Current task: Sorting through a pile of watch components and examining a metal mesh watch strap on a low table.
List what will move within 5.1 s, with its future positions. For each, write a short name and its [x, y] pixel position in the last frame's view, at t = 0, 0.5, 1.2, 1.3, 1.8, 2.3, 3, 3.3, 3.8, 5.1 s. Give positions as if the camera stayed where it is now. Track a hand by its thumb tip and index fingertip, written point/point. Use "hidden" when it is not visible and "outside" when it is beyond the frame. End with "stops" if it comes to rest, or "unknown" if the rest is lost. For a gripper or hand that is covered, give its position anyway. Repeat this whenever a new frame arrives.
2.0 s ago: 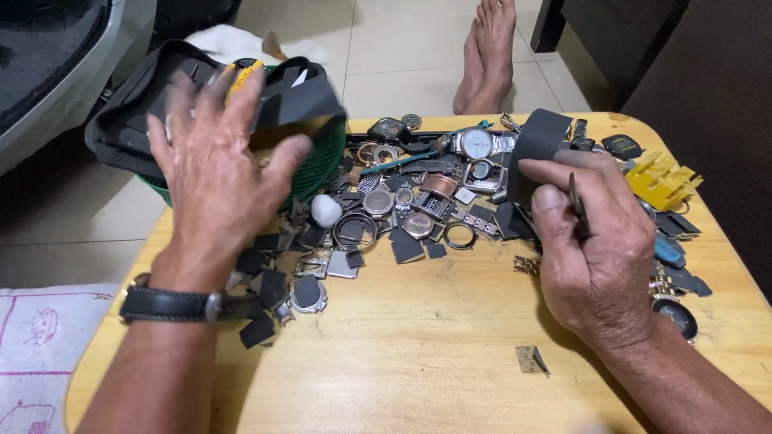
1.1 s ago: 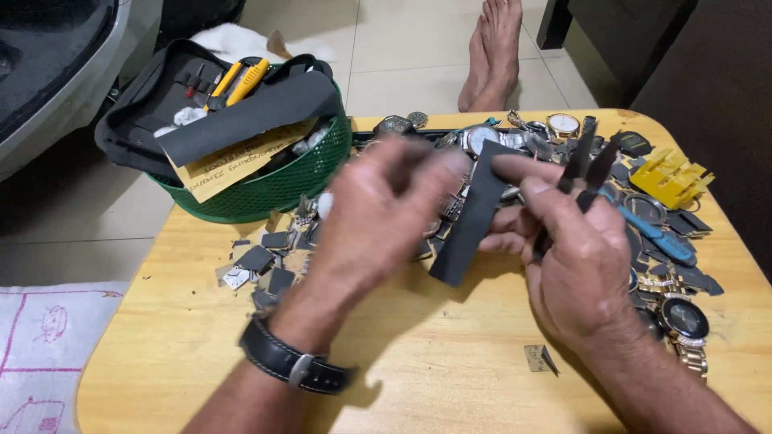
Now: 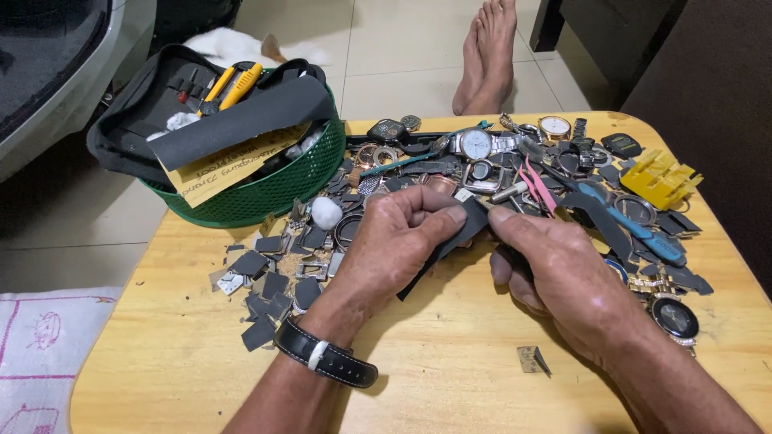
dark sandpaper strip: [449, 237] [469, 225] [466, 234] [467, 234] [466, 237] [474, 218] [468, 225] [472, 225] [476, 223] [482, 256]
dark sandpaper strip with yellow backing: [600, 222] [600, 222] [600, 222] [600, 222] [600, 222] [600, 222] [600, 222] [600, 222] [600, 222] [590, 209]
black thread snips: [504, 229] [503, 233] [499, 235] [499, 235] [501, 231] [534, 212] [501, 235] [501, 234] [499, 233] [599, 203]
left hand: [458, 221]/[461, 220] [464, 225]/[466, 239] [458, 228]/[464, 237] [458, 228]/[465, 237] [460, 228]/[463, 241] [451, 221]/[451, 239] [458, 214]/[456, 250] [460, 223]/[467, 252] [463, 220]/[471, 251] [463, 215]/[448, 182]
right hand: [502, 214]/[495, 270] [503, 232]/[483, 254] [496, 235]/[496, 278] [497, 233]/[493, 272] [501, 229]/[488, 254] [506, 220]/[498, 225] [500, 221]/[477, 261] [500, 220]/[482, 261] [497, 227]/[491, 268] [603, 219]/[627, 197]

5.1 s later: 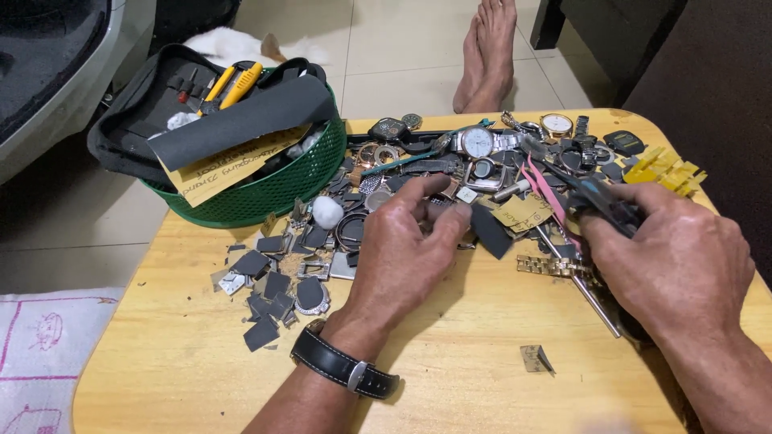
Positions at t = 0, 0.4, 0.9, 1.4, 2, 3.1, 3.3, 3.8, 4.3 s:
dark sandpaper strip with yellow backing: [591, 207] [532, 209] [481, 213] [459, 178] [488, 209] [501, 215] [489, 215] [447, 195] [479, 219]
black thread snips: [600, 201] [576, 210] [518, 222] [503, 228] [512, 235] [543, 197] [551, 194] [517, 254] [515, 249]
left hand: [463, 214]/[447, 181] [466, 200]/[470, 227] [484, 227]/[457, 252] [451, 204]/[462, 191] [470, 230]/[470, 247] [488, 226]/[482, 247] [468, 229]/[473, 239] [437, 193]/[441, 217] [470, 223]/[475, 234]
right hand: [604, 217]/[628, 195] [555, 211]/[542, 182] [499, 236]/[500, 193] [499, 238]/[484, 235] [516, 220]/[506, 257] [529, 202]/[524, 214] [532, 193]/[525, 211] [512, 223]/[487, 257] [510, 219]/[491, 248]

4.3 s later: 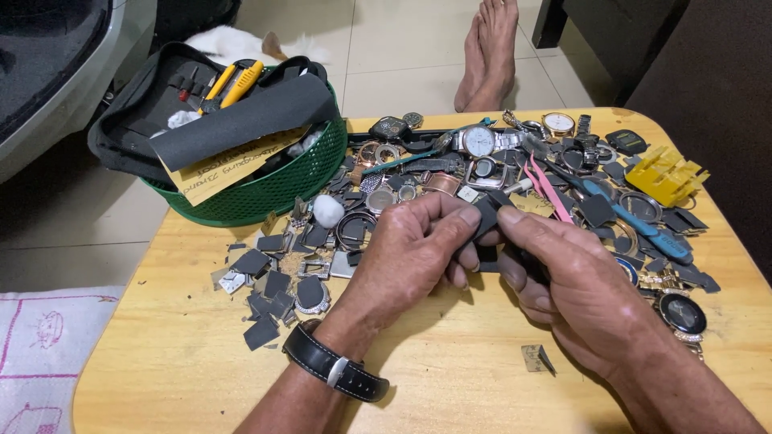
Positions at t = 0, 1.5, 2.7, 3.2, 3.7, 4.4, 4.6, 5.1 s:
dark sandpaper strip with yellow backing: [482, 217] [479, 222] [453, 201] [454, 218] hidden hidden hidden hidden
black thread snips: [519, 247] [511, 248] [563, 176] [580, 183] [601, 192] stops
small sandpaper piece: hidden hidden [518, 210] [518, 194] [482, 217] [488, 224] [487, 218] [480, 219]
left hand: [474, 221]/[478, 232] [469, 219]/[469, 238] [437, 197]/[456, 185] [427, 189]/[434, 189] [466, 250]/[480, 249] [380, 240]/[369, 238] [378, 233]/[370, 231] [450, 211]/[415, 194]
right hand: [514, 218]/[494, 246] [504, 212]/[486, 253] [560, 174]/[552, 144] [534, 203]/[540, 179] [498, 232]/[497, 224] [495, 239]/[501, 227] [482, 227]/[490, 199] [478, 223]/[481, 223]

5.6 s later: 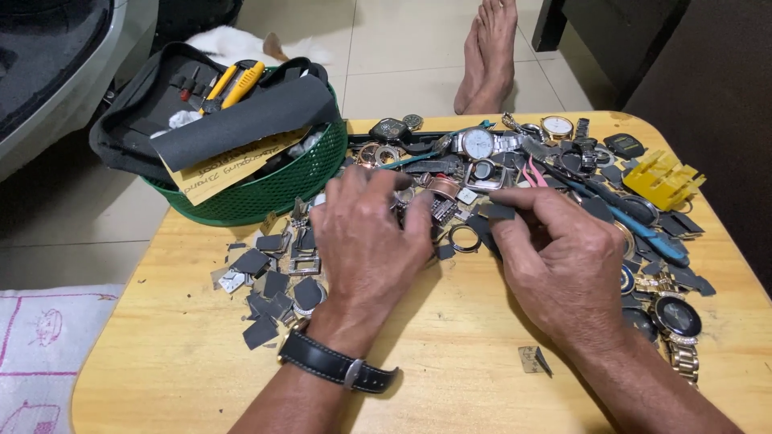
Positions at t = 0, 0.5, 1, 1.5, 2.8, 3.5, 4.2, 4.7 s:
small sandpaper piece: [495, 212] [472, 212] [466, 234] [469, 234] [479, 226] [479, 221] [472, 222] [480, 213]
left hand: [422, 196]/[405, 183] [464, 234]/[477, 209] [447, 238]/[454, 212] [454, 240]/[453, 214] [346, 193]/[348, 193] [372, 224]/[362, 223] [447, 210]/[428, 196] [453, 189]/[420, 193]
right hand: [507, 219]/[498, 200] [483, 232]/[474, 214] [483, 247]/[462, 224] [492, 239]/[467, 219] [493, 223]/[487, 222] [490, 223]/[479, 227] [478, 230]/[476, 221] [481, 229]/[478, 218]

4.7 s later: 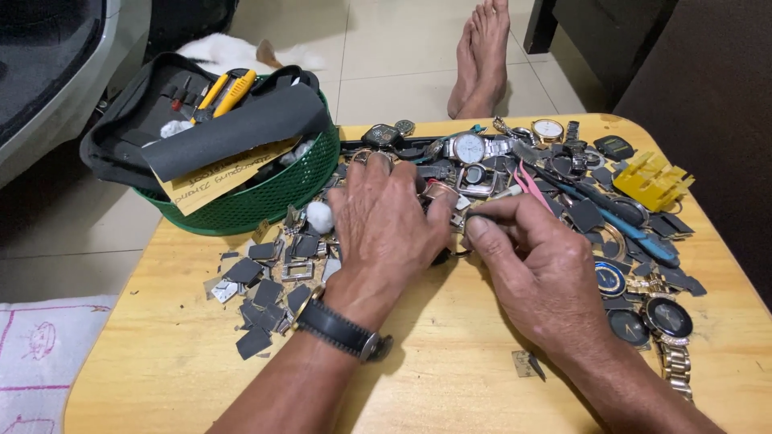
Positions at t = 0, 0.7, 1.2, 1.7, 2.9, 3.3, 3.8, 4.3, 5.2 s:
small sandpaper piece: [474, 217] [478, 221] [483, 219] [467, 235] [459, 228] [457, 236] [482, 222] [464, 235] [462, 228]
metal mesh watch strap: [428, 205] [435, 197] [441, 194] [443, 239] [441, 249] [438, 241] [437, 232] [462, 258] [449, 250]
left hand: [447, 193]/[414, 198] [434, 214]/[411, 195] [434, 194]/[428, 177] [450, 234]/[454, 221] [441, 250]/[444, 218] [431, 246]/[440, 219] [460, 253]/[452, 208] [448, 247]/[470, 260] [443, 255]/[467, 247]
right hand: [475, 233]/[472, 222] [483, 229]/[477, 218] [491, 226]/[483, 204] [475, 238]/[466, 217] [467, 237]/[471, 225] [464, 247]/[461, 229] [501, 223]/[492, 216] [476, 236]/[472, 234] [472, 237]/[471, 231]

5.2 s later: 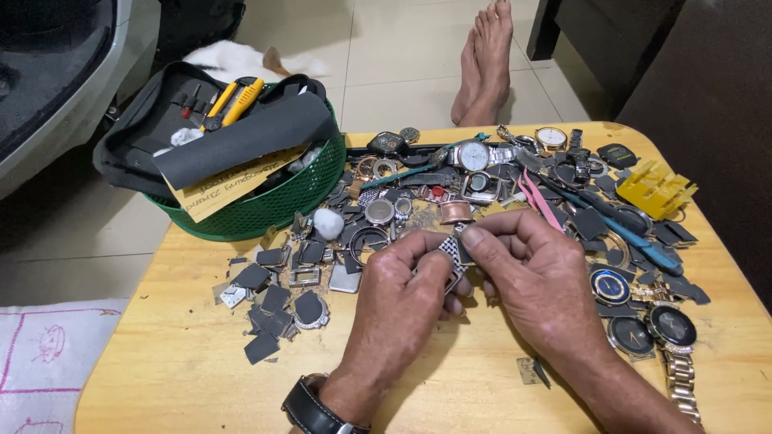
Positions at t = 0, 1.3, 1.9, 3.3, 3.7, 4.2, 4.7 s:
small sandpaper piece: [463, 235] [455, 249] [460, 235] [459, 237] [457, 242] stops
metal mesh watch strap: [451, 258] [453, 272] [467, 272] [446, 259] [451, 270] [453, 274] [446, 270]
left hand: [445, 262]/[469, 255] [445, 264]/[464, 274] [458, 270]/[471, 288] [443, 251]/[465, 254] [443, 257]/[461, 274] [444, 261]/[454, 287] [439, 255]/[460, 270]
right hand: [473, 245]/[472, 238] [462, 253]/[466, 261] [470, 238]/[472, 246] [465, 248]/[470, 241] [465, 249]/[468, 243] [464, 255]/[469, 238] [461, 261]/[461, 246]

